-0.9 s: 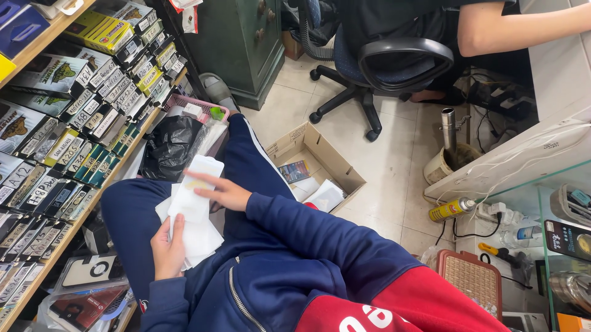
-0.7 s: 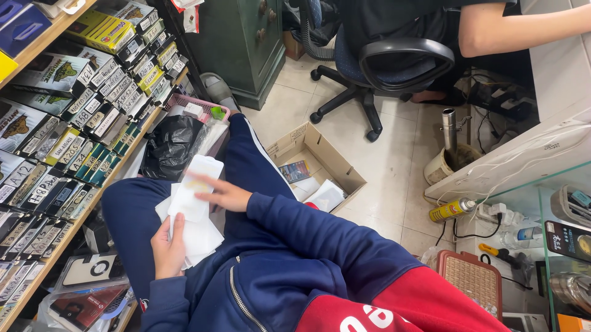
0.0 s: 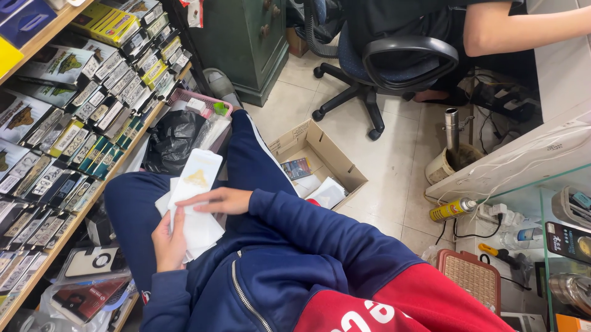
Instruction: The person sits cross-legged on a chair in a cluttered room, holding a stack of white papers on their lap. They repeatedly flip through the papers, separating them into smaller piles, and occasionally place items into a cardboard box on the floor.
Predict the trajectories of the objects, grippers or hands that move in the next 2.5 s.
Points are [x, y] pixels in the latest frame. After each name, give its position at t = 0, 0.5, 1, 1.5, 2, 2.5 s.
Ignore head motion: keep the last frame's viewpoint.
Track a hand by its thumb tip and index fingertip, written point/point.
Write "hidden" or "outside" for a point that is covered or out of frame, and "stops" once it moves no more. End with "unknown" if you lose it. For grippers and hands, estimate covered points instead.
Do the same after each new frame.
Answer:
stack of white paper sleeves: [191, 207] [194, 196] [187, 198] [196, 198] [204, 199] [195, 207]
right hand: [191, 206]/[178, 200] [206, 208]/[193, 204] [202, 205]/[194, 205] [202, 200]/[193, 183] [207, 184]/[204, 167] [209, 175]/[213, 158]

